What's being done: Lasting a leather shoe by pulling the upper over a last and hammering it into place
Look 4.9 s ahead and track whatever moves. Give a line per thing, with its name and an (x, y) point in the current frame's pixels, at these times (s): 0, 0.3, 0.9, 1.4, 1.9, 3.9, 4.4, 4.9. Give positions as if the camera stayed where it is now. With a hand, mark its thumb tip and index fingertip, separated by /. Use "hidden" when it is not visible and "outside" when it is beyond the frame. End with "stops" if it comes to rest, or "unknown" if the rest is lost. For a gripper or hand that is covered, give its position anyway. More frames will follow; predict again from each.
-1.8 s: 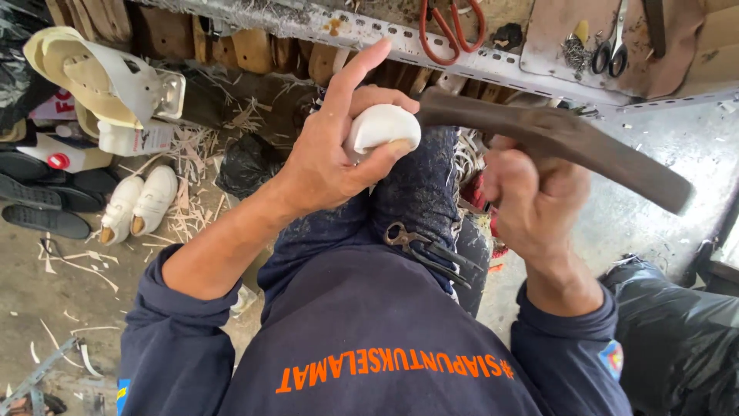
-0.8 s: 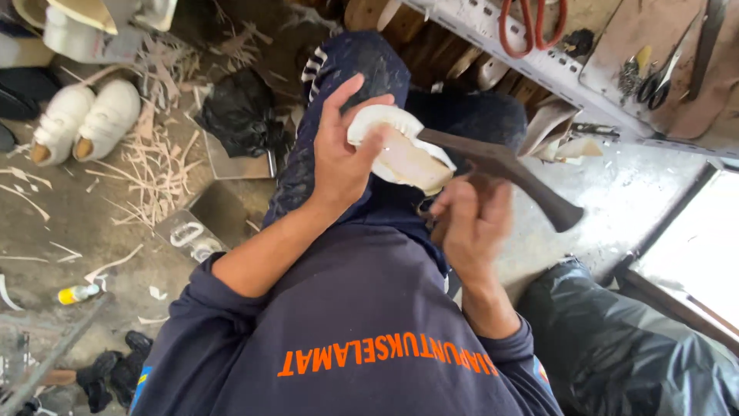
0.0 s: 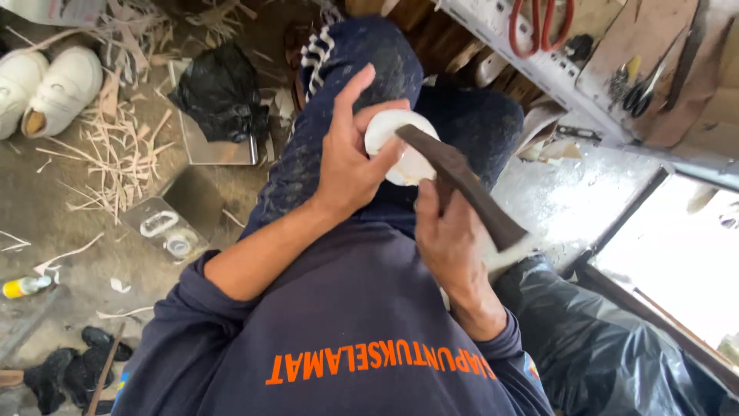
white leather shoe on wooden last: (402, 148) (406, 157) (404, 153) (404, 150) (402, 151) (400, 145) (451, 226) (468, 233)
cobbler's hammer: (456, 179) (470, 176) (467, 179) (499, 205) (489, 176) (476, 141) (531, 224) (566, 321)
left hand: (405, 139)/(367, 72) (410, 140)/(405, 101) (408, 142)/(388, 88) (411, 134)/(379, 78) (405, 132)/(375, 73) (401, 129)/(368, 51) (453, 249)/(481, 172) (472, 249)/(506, 184)
right hand: (422, 186)/(442, 172) (431, 183)/(450, 188) (438, 194)/(447, 182) (459, 209)/(525, 213) (448, 182)/(451, 198) (451, 151)/(454, 137) (508, 222)/(503, 216) (533, 301)/(552, 306)

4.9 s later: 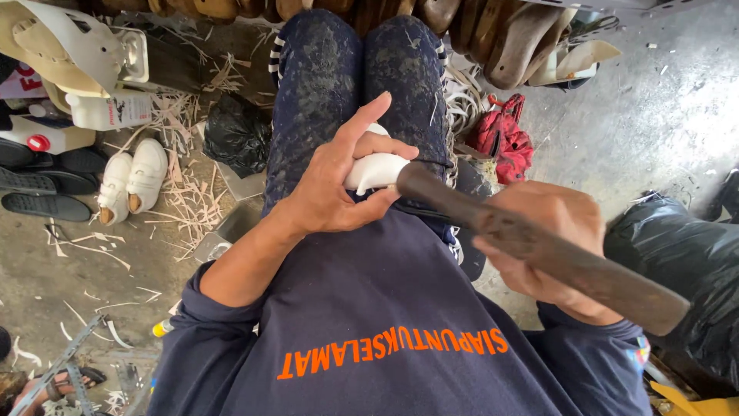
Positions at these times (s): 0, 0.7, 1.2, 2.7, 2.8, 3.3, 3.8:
white leather shoe on wooden last: (374, 169) (358, 155) (348, 149) (353, 114) (355, 100) (323, 95) (331, 115)
cobbler's hammer: (520, 237) (488, 179) (479, 163) (558, 107) (568, 68) outside outside
left hand: (400, 187)/(380, 102) (381, 176)/(353, 89) (365, 169)/(335, 80) (359, 158)/(364, 142) (356, 134)/(355, 103) (278, 79)/(341, 53) (286, 95)/(350, 76)
right hand: (475, 224)/(498, 223) (451, 183)/(465, 163) (452, 172)/(452, 169) (532, 119)/(521, 122) (543, 97)/(538, 85) outside (463, 57)/(454, 15)

